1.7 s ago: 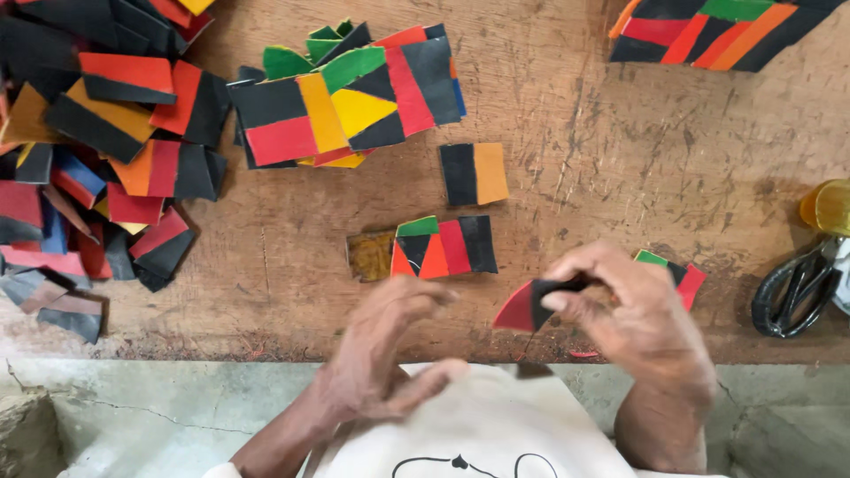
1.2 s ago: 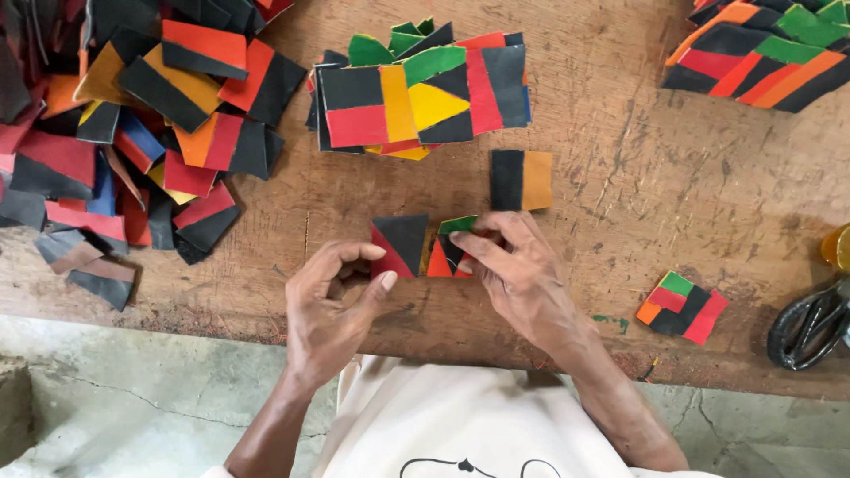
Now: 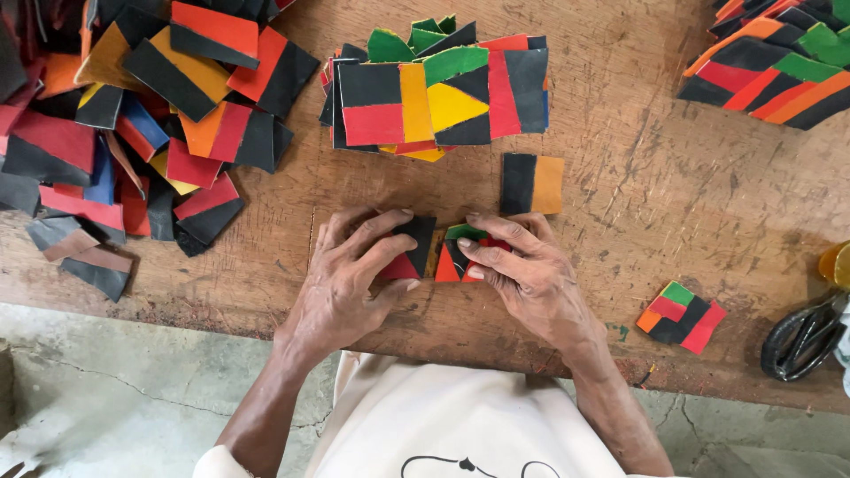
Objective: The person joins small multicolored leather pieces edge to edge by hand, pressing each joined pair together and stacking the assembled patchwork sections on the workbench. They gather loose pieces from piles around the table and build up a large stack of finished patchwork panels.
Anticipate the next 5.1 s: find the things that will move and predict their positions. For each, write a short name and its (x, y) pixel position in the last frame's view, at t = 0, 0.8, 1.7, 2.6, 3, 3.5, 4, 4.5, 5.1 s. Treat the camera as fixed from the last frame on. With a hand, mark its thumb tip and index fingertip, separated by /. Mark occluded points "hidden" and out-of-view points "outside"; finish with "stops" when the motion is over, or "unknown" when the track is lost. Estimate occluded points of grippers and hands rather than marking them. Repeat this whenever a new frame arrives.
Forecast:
red and black leather piece: (409, 248) (408, 243) (410, 249) (416, 254) (418, 254) (419, 253) (420, 272) (435, 285) (439, 263)
leather patchwork section with orange triangles: (483, 255) (491, 250) (484, 254) (483, 256) (484, 255) (483, 256) (483, 279) (493, 304) (497, 295)
left hand: (411, 289)/(411, 244) (431, 295)/(503, 247) (392, 293)/(402, 244) (391, 308)/(396, 202) (408, 273)/(405, 211) (423, 268)/(428, 226) (436, 283)/(440, 251) (454, 294)/(454, 265) (465, 273)/(463, 236)
right hand: (472, 271)/(460, 243) (601, 246)/(606, 222) (463, 275)/(458, 245) (462, 277)/(457, 241) (462, 279)/(459, 241) (466, 262)/(474, 217) (473, 279)/(471, 254) (479, 297)/(483, 283) (485, 277)/(487, 268)

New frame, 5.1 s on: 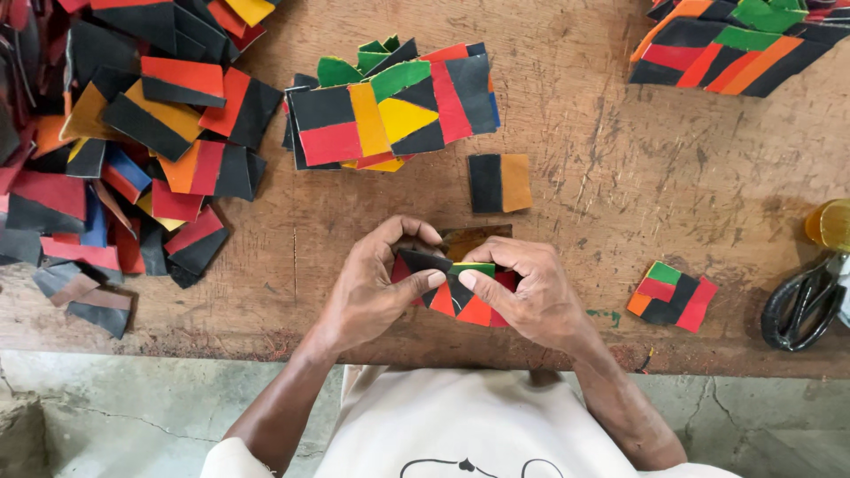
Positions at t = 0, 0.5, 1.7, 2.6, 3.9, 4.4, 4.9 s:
red and black leather piece: (417, 268) (417, 268) (405, 248) (437, 256) (426, 226) (428, 225) (433, 228)
leather patchwork section with orange triangles: (479, 293) (481, 289) (506, 224) (522, 213) (525, 213) (525, 217) (530, 223)
left hand: (443, 275)/(438, 240) (444, 265)/(440, 236) (423, 228)/(410, 197) (437, 249)/(450, 251) (439, 244)/(446, 220) (441, 243)/(445, 213) (445, 246)/(447, 221)
right hand: (465, 277)/(468, 268) (463, 269)/(467, 263) (511, 280)/(483, 221) (496, 243)/(484, 239) (474, 250)/(478, 235) (470, 248)/(473, 236) (469, 254)/(478, 243)

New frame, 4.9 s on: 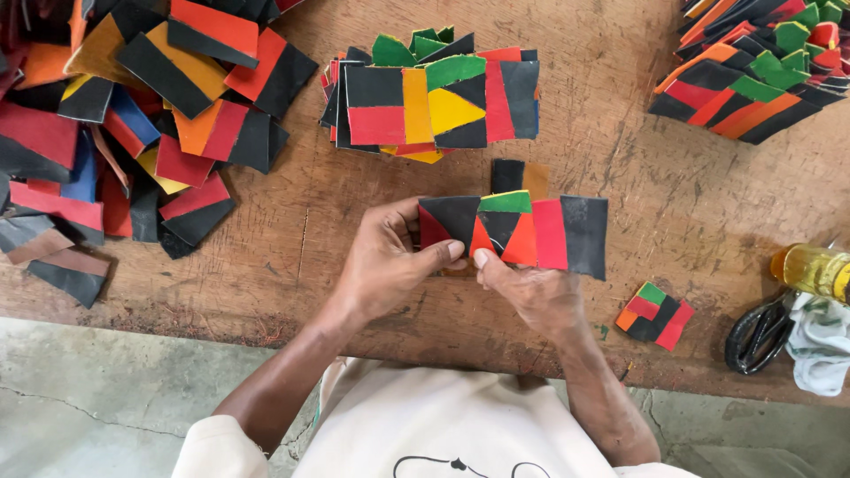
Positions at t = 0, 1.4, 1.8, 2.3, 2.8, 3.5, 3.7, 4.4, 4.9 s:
red and black leather piece: (448, 226) (384, 122) stops
leather patchwork section with orange triangles: (539, 232) (479, 114) stops
small green, red and black leather patchwork: (655, 315) (655, 315) (645, 317) (493, 250) stops
left hand: (462, 245)/(465, 221) (441, 158)/(403, 104) (484, 285)/(498, 222) (436, 259)/(428, 220) (482, 295)/(496, 249) (484, 296)/(498, 257) (485, 296)/(500, 253) (438, 297)/(448, 217) (505, 224)/(517, 165)
right hand: (480, 256)/(488, 246) (646, 302)/(678, 256) (633, 321)/(658, 299) (558, 236)/(559, 202) (548, 264)/(546, 232) (547, 269)/(539, 234) (545, 264)/(544, 229) (477, 288)/(481, 246) (476, 287)/(471, 255)

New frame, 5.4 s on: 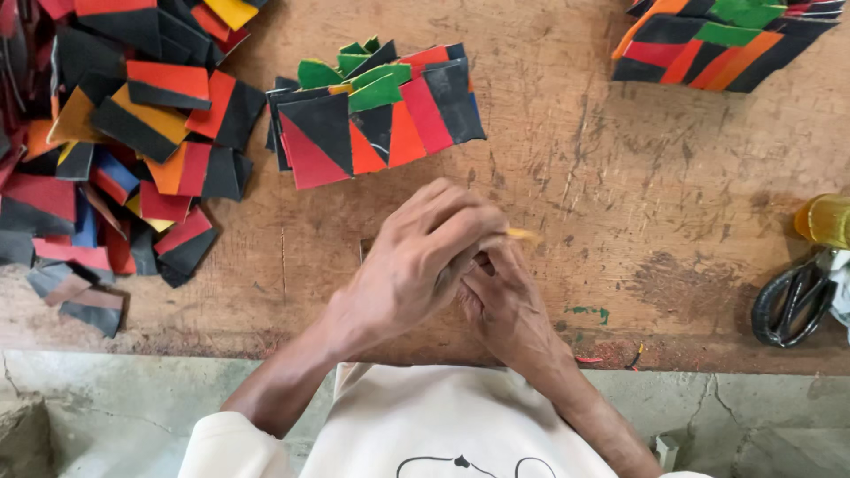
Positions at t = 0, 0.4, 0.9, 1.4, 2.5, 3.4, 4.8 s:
black and tan leather piece: (505, 235) (374, 251) (389, 261) (392, 259) (392, 258) (392, 261) (385, 254)
left hand: (472, 253)/(489, 224) (387, 288)/(376, 209) (394, 297)/(376, 216) (398, 303)/(382, 215) (342, 288)/(323, 219) (390, 263)/(382, 235) (398, 250)/(389, 225)
right hand: (464, 286)/(450, 264) (453, 282)/(437, 246) (444, 283)/(428, 244) (443, 283)/(427, 245) (440, 284)/(428, 244) (441, 285)/(426, 247) (433, 250)/(452, 231)

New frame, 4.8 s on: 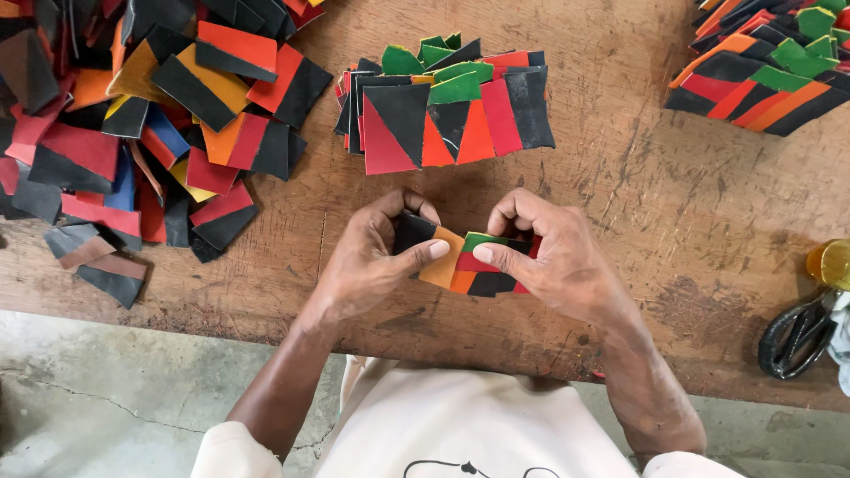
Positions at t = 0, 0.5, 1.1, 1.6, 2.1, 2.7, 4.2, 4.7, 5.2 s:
small green, red and black leather patchwork: (497, 266) (501, 267) (489, 258) (494, 253) stops
black and tan leather piece: (428, 251) (427, 254) (409, 251) (414, 254) (404, 253) (403, 251) (405, 250) (407, 254) (423, 250)
left hand: (446, 248)/(435, 222) (441, 249)/(441, 218) (425, 297)/(417, 195) (423, 291)/(425, 198) (477, 301)/(484, 234) (498, 291)/(513, 245) (408, 287)/(409, 208) (412, 293)/(415, 214) (426, 289)/(428, 204)
right hand: (479, 251)/(500, 235) (479, 256)/(496, 236) (476, 285)/(481, 218) (483, 296)/(489, 222) (552, 266)/(578, 208) (558, 276)/(575, 226) (471, 288)/(470, 243) stops

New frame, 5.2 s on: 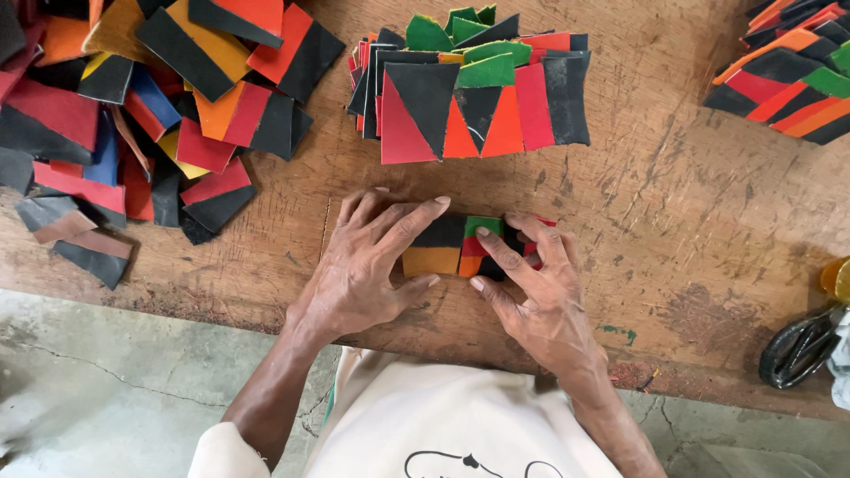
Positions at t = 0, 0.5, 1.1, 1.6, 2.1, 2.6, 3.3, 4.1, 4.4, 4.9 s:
small green, red and black leather patchwork: (506, 247) (507, 248) (508, 248) (507, 247) (507, 248) (504, 249) (502, 248) (511, 266) (508, 258) (514, 261)
black and tan leather piece: (433, 244) (433, 244) (432, 245) (433, 243) (432, 243) (432, 243) (440, 248) (438, 228) stops
left hand: (432, 284)/(443, 196) (441, 283)/(443, 195) (409, 292)/(405, 169) (410, 286)/(420, 225) (399, 302)/(411, 198) (400, 264)/(401, 196) (449, 251)/(450, 224) (468, 248)/(443, 210) (467, 242)/(451, 201) (470, 245)/(461, 205)
right hand: (477, 285)/(480, 235) (477, 283)/(479, 234) (476, 283)/(482, 235) (475, 283)/(478, 236) (476, 283)/(482, 236) (477, 282)/(481, 236) (481, 244)/(492, 219) (489, 247)/(488, 245) (485, 240)/(489, 236) (488, 252)/(497, 244)

